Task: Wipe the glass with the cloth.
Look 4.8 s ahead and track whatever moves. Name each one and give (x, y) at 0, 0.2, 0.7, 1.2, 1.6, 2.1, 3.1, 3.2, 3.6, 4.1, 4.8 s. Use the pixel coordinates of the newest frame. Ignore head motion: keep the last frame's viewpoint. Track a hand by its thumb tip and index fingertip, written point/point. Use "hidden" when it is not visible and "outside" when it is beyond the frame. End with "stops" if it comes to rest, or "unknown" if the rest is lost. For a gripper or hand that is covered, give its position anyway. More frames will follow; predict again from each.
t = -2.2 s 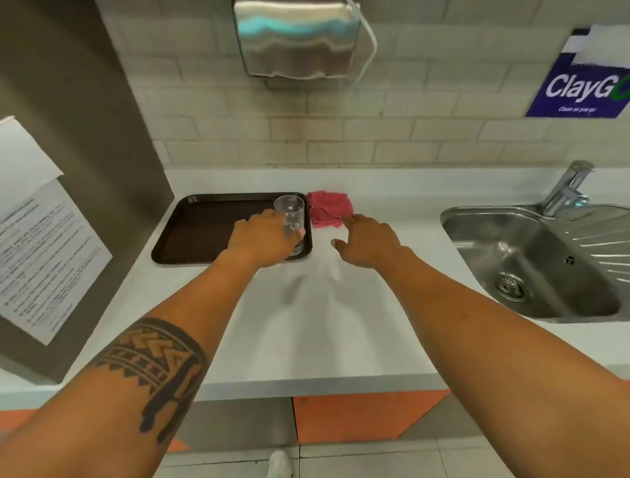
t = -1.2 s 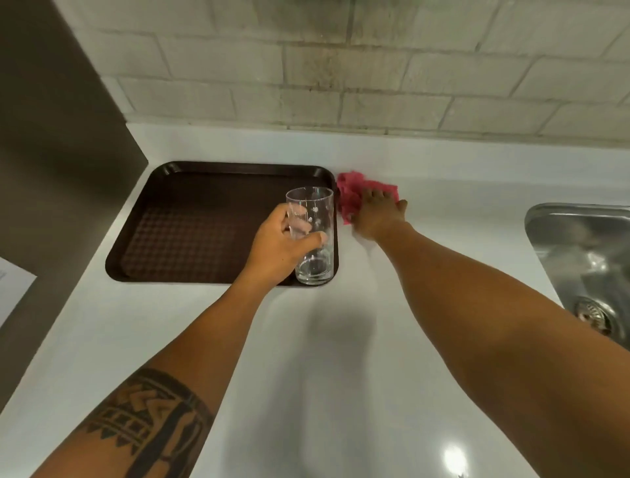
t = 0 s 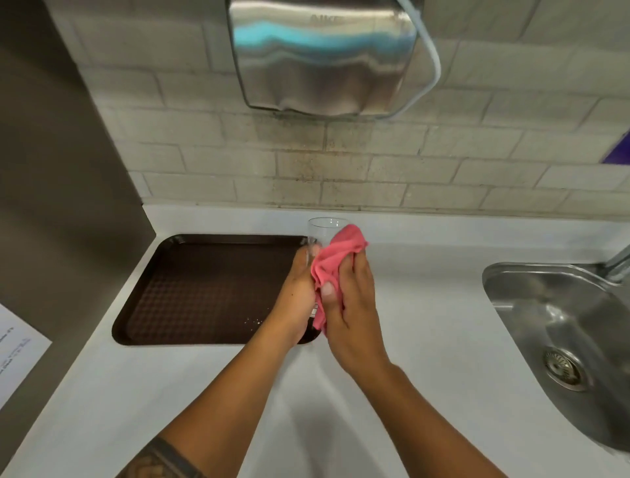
clear drinking glass: (323, 258) (333, 262) (336, 241) (337, 252) (331, 237) (337, 247) (342, 237) (345, 236) (344, 255) (343, 230) (341, 221)
pink cloth: (335, 264) (347, 224) (348, 293) (353, 218) (342, 282) (355, 206) (361, 271) (361, 269) (369, 199) (361, 273) (358, 259)
left hand: (326, 245)/(332, 244) (325, 240)/(335, 239) (322, 216)/(332, 225) (324, 226)/(341, 232) (311, 213)/(328, 224) (318, 221)/(341, 232) (310, 212)/(339, 222) (314, 207)/(343, 219) (331, 216)/(363, 221) (312, 200)/(350, 219) (309, 191)/(347, 210)
right hand: (326, 276)/(344, 239) (343, 226)/(353, 200) (340, 307)/(335, 279) (346, 214)/(355, 197) (335, 295)/(337, 266) (347, 207)/(356, 192) (330, 279)/(369, 252) (335, 281)/(367, 250) (340, 218)/(377, 175) (330, 288)/(371, 240) (340, 265)/(359, 228)

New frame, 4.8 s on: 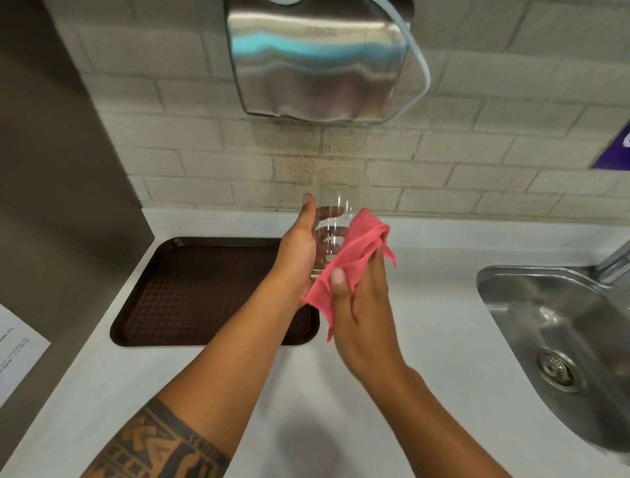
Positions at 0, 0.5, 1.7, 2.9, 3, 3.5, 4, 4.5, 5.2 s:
clear drinking glass: (336, 224) (338, 240) (339, 233) (341, 237) (341, 226) (335, 219) (330, 212) (346, 238) (347, 231)
pink cloth: (351, 260) (351, 194) (350, 273) (360, 207) (360, 226) (355, 219) (346, 259) (369, 212) (368, 252)
left hand: (304, 195)/(342, 213) (310, 212)/(342, 217) (306, 206)/(342, 231) (322, 210)/(353, 213) (320, 209)/(349, 215) (327, 215)/(365, 223) (297, 195)/(332, 201) (319, 214)/(351, 218) (315, 218)/(331, 217)
right hand: (334, 265)/(352, 231) (339, 193)/(354, 156) (349, 255)/(349, 243) (337, 208)/(360, 167) (357, 207)/(368, 180) (335, 242)/(343, 196) (341, 254)/(347, 230) (366, 188)/(356, 182) (344, 242)/(360, 236)

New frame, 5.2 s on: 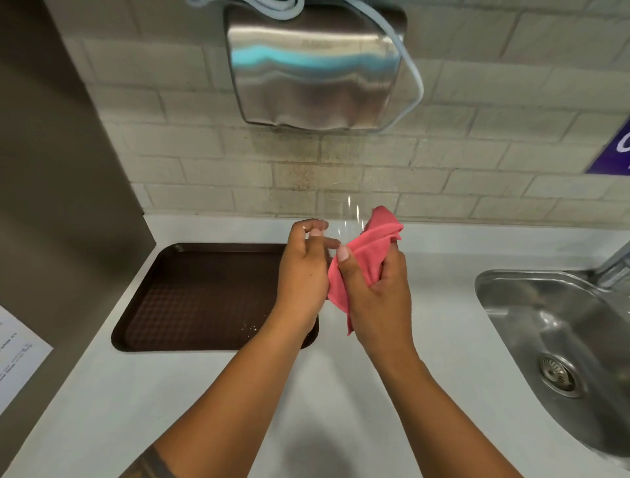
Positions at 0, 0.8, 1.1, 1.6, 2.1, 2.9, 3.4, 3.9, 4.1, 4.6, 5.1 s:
clear drinking glass: (344, 237) (344, 251) (337, 228) (337, 243) (333, 227) (339, 238) (341, 238) (339, 227) stops
pink cloth: (364, 256) (364, 202) (355, 264) (351, 200) (346, 259) (365, 260) (373, 243) (355, 260) (352, 208) (347, 264) (364, 201)
left hand: (313, 223)/(328, 222) (334, 218)/(352, 212) (318, 202)/(329, 198) (322, 216)/(340, 212) (315, 209)/(337, 210) (312, 215)/(335, 215) (310, 213)/(344, 233) (319, 194)/(350, 217) (331, 210)/(363, 215) (312, 195)/(340, 212) (316, 198)/(348, 211)
right hand: (341, 246)/(356, 241) (347, 205)/(362, 171) (348, 262)/(360, 226) (333, 209)/(346, 174) (327, 275)/(350, 231) (360, 244)/(348, 231) (347, 238)/(379, 214) (336, 279)/(373, 226) (332, 219)/(372, 168) (325, 273)/(362, 221) (351, 187)/(356, 171)

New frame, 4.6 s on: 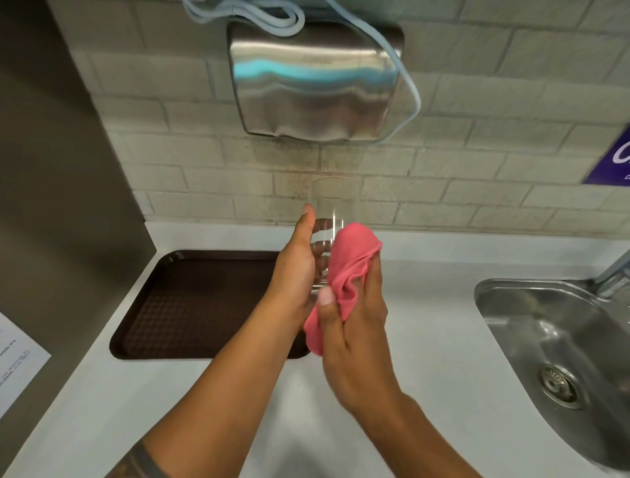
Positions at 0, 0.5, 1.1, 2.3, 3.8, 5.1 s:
pink cloth: (345, 274) (362, 211) (345, 213) (369, 251) (362, 194) (368, 278)
left hand: (311, 205)/(339, 222) (314, 209)/(346, 221) (322, 227)/(359, 227) (333, 206)/(344, 210) (322, 211)/(353, 213) (310, 187)/(335, 213)
right hand: (323, 283)/(360, 232) (348, 199)/(355, 182) (321, 237)/(337, 195) (346, 254)/(369, 232) (334, 194)/(363, 161) (344, 290)/(370, 248)

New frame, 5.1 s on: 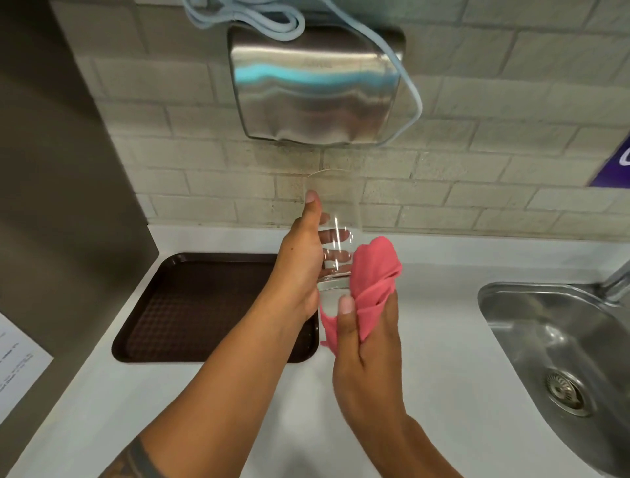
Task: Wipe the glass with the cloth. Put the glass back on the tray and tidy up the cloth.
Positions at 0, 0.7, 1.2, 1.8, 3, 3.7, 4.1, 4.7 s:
clear drinking glass: (334, 229) (337, 231) (348, 230) (336, 234) (327, 241) (292, 301) (289, 305) (300, 316)
pink cloth: (368, 284) (370, 256) (379, 275) (350, 254) (353, 300) (371, 314) (362, 318) (363, 284)
left hand: (310, 191)/(336, 217) (315, 195)/(350, 218) (310, 199)/(336, 213) (326, 200)/(339, 220) (317, 199)/(328, 205) (311, 310)/(290, 274) (312, 308)/(275, 270) (345, 253)/(342, 257)
right hand: (344, 297)/(371, 253) (362, 239)/(348, 223) (327, 291)/(369, 251) (333, 276)/(352, 217) (366, 260)/(340, 277) (373, 297)/(369, 288) (366, 299)/(360, 290) (392, 274)/(384, 262)

